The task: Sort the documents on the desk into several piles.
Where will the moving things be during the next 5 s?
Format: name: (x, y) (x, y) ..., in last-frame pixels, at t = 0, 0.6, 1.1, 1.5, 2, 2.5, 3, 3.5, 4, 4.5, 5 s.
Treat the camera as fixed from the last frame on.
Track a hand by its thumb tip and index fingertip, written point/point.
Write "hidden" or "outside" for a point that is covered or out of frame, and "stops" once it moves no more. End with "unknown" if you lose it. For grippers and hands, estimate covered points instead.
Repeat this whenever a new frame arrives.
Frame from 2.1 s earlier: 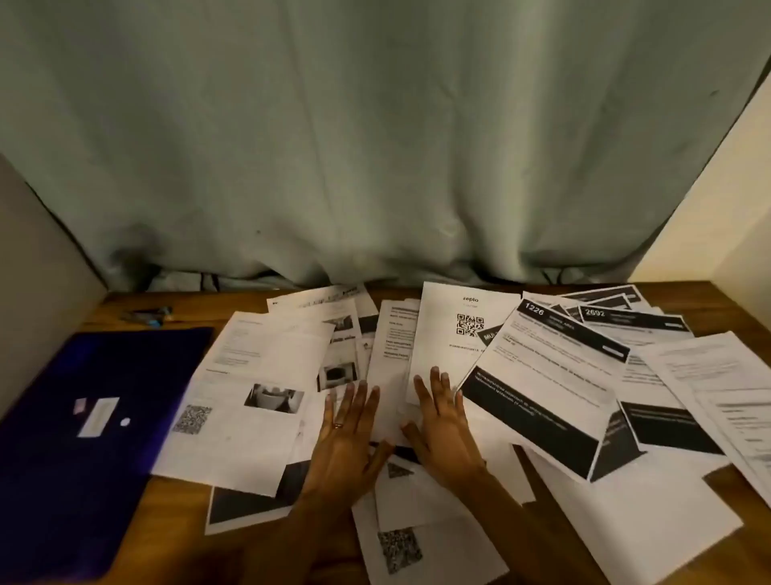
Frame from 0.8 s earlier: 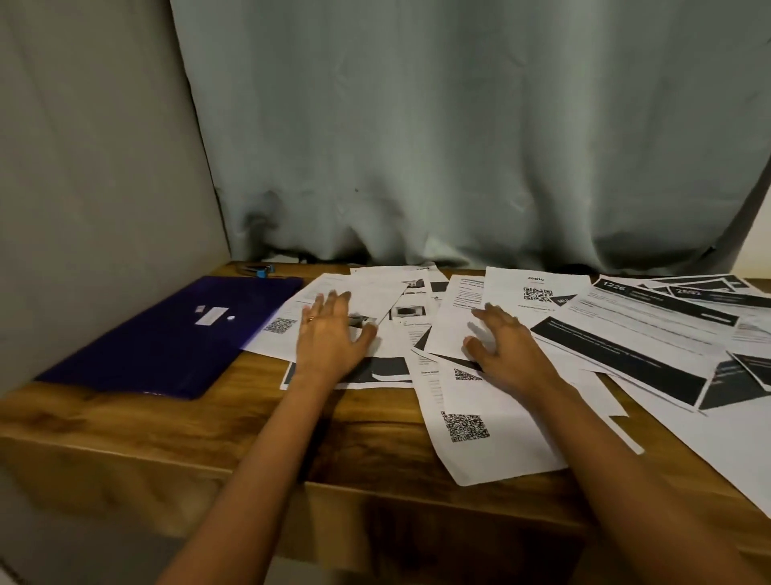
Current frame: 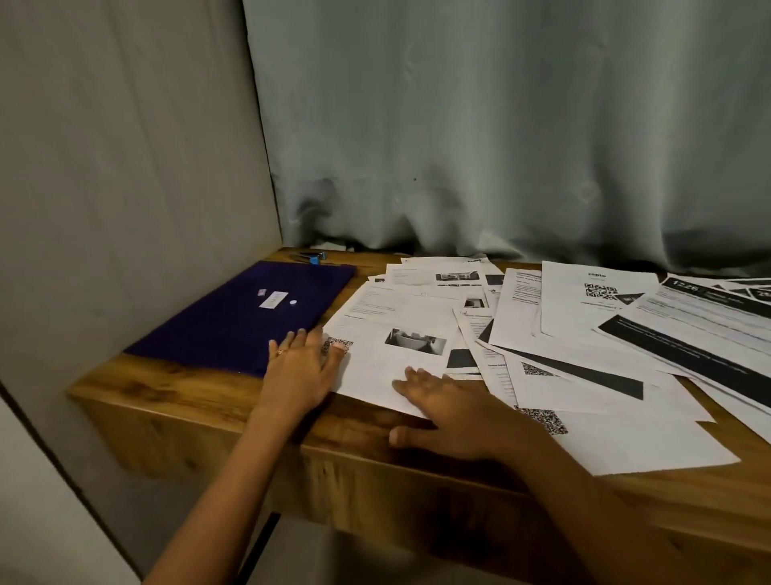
sheet with one photo and QR code: (385, 344) (378, 358) (289, 333) (246, 328) (240, 335) (233, 331) stops
sheet with two photos and QR code: (443, 296) (443, 296) (443, 296) (429, 309) (416, 316) (394, 345) (380, 374) (376, 378) (372, 377) (363, 379) (363, 379)
zepto QR code sheets: (593, 302) (593, 302) (593, 302) (593, 302) (593, 302) (593, 302) (593, 302) (593, 302) (593, 302) (594, 306) (564, 327)
left hand: (338, 342)/(319, 326) (357, 366)/(326, 325) (221, 329)/(220, 302) (190, 333)/(178, 309) (282, 343)/(257, 329) (335, 348)/(328, 310) (404, 385)/(401, 356) (405, 397)/(395, 356) (471, 363)/(455, 333) (476, 372)/(452, 340) (476, 372)/(450, 339)
right hand: (390, 433)/(390, 376) (387, 479)/(388, 398) (414, 390)/(415, 337) (395, 369)/(402, 339) (393, 369)/(394, 362) (393, 390)/(394, 351) (424, 415)/(412, 394) (464, 406)/(457, 363) (537, 370)/(541, 340) (574, 362)/(581, 341) (572, 380)/(572, 345)

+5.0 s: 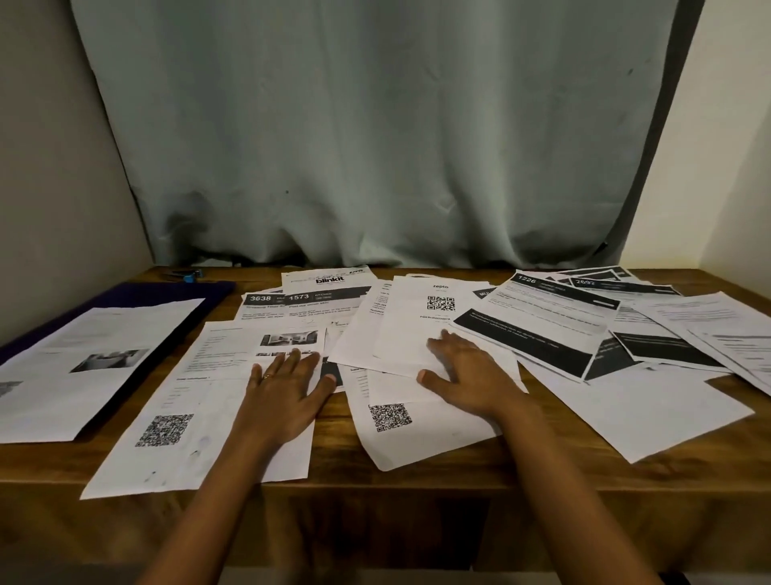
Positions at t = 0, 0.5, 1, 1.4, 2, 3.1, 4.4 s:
zepto QR code sheets: (434, 323) (420, 335) (409, 354) (409, 376) (404, 379) (407, 385) (413, 390)
left hand: (332, 376)/(317, 346) (321, 370)/(306, 346) (345, 370)/(335, 340) (395, 417)/(383, 367) (391, 413)/(379, 368) (400, 424)/(381, 377) (409, 425)/(383, 356)
right hand: (419, 371)/(425, 339) (411, 387)/(414, 354) (410, 389)/(407, 387) (456, 381)/(452, 364) (485, 372)/(483, 351) (548, 440)/(537, 408) (473, 385)/(487, 378)

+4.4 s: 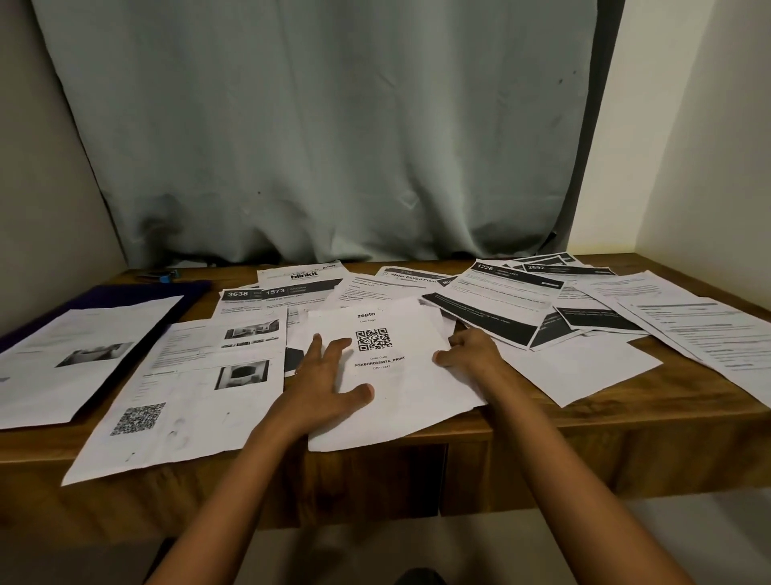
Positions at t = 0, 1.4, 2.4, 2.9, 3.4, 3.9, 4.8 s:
zepto QR code sheets: (383, 368) (349, 249) (352, 374) (357, 374) (353, 371) (354, 370) (312, 370)
text sheet with thin grey header: (379, 292) (379, 292) (379, 292) (382, 294) (375, 277) (404, 184) (308, 306)
left hand: (377, 390)/(353, 335) (298, 220)/(275, 209) (302, 336)/(275, 320) (358, 358)/(346, 333) (359, 359)/(344, 333) (362, 357)/(337, 336) (156, 349)/(114, 336)
right hand: (433, 356)/(446, 351) (422, 254)/(412, 257) (422, 334)/(423, 332) (389, 322)/(428, 313) (411, 288)/(414, 291) (460, 208)/(459, 211) (349, 295)/(358, 291)

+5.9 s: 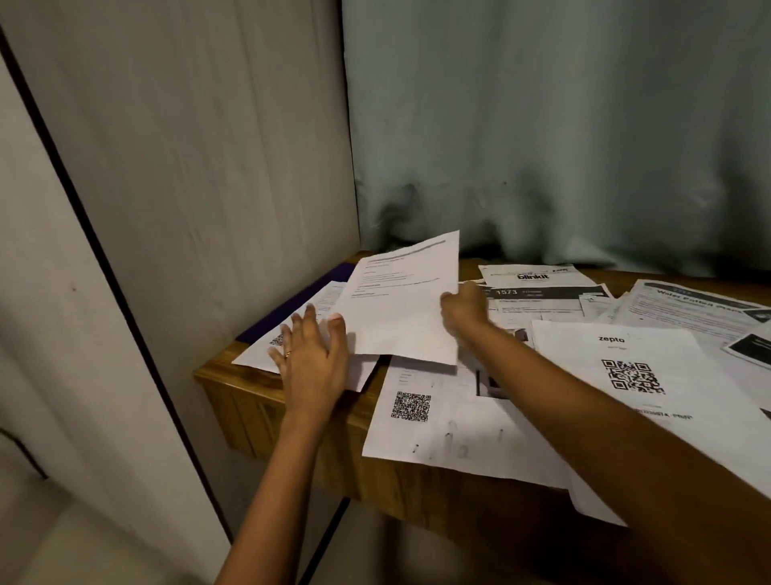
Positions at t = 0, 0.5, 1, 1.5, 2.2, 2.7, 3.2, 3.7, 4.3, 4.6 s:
zepto QR code sheets: (651, 410) (651, 410) (651, 410) (699, 433) (628, 416) stops
text sheet with thin grey header: (398, 299) (337, 327) (345, 316) (345, 316) (345, 316) (345, 316) (345, 316) (345, 316) (345, 316) hidden
left hand: (337, 313)/(310, 302) (359, 349)/(344, 329) (431, 329)/(399, 317) (709, 404)/(644, 364) outside/(729, 353) outside/(770, 394) outside/(764, 374) outside/(760, 392) outside outside
right hand: (446, 297)/(442, 293) (392, 323)/(401, 321) (461, 308)/(455, 304) (728, 374)/(728, 349) outside outside outside outside outside outside

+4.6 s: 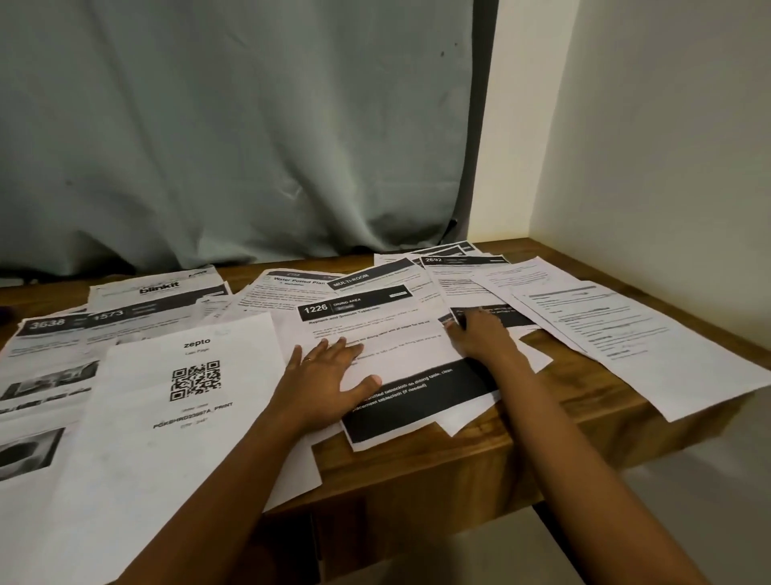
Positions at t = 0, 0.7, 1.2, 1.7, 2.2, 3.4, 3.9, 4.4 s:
printed form with bold text lines: (632, 338) (658, 338) (628, 339) (620, 337) (623, 336) (389, 362) (388, 365) (369, 367)
text sheet with handwritten notes: (518, 280) (518, 280) (518, 280) (518, 280) (518, 280) (518, 280) (518, 280) (565, 307)
left hand: (377, 377)/(362, 338) (376, 380)/(362, 335) (378, 381)/(362, 336) (377, 379)/(362, 336) (378, 380)/(361, 336) (379, 369)/(339, 315) (367, 370)/(345, 327) (358, 373)/(346, 334)
right hand: (449, 321)/(462, 321) (519, 326)/(550, 305) (512, 337)/(509, 327) (528, 337)/(534, 341) (549, 319)/(567, 314) (445, 353)/(463, 342) (483, 328)/(494, 319) (521, 325)/(526, 329)

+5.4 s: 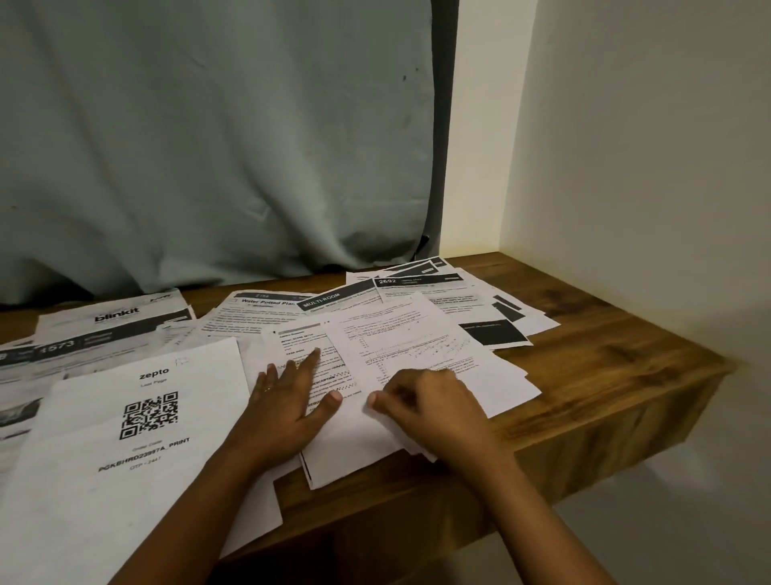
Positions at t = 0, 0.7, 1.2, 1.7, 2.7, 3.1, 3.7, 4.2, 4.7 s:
zepto QR code sheets: (142, 456) (142, 456) (142, 456) (142, 456) (142, 456) (141, 473) (164, 458) (109, 490) (111, 480)
text sheet with handwritten notes: (428, 362) (410, 375) (385, 365) (222, 327) hidden outside outside outside hidden
left hand: (339, 391)/(317, 347) (340, 396)/(322, 362) (332, 373)/(302, 342) (154, 343)/(137, 328) outside outside outside outside outside
right hand: (367, 390)/(381, 391) (462, 360)/(485, 346) (471, 332)/(471, 322) (360, 329)/(371, 324) outside outside/(35, 496) (53, 545)/(81, 472) outside outside/(13, 501)

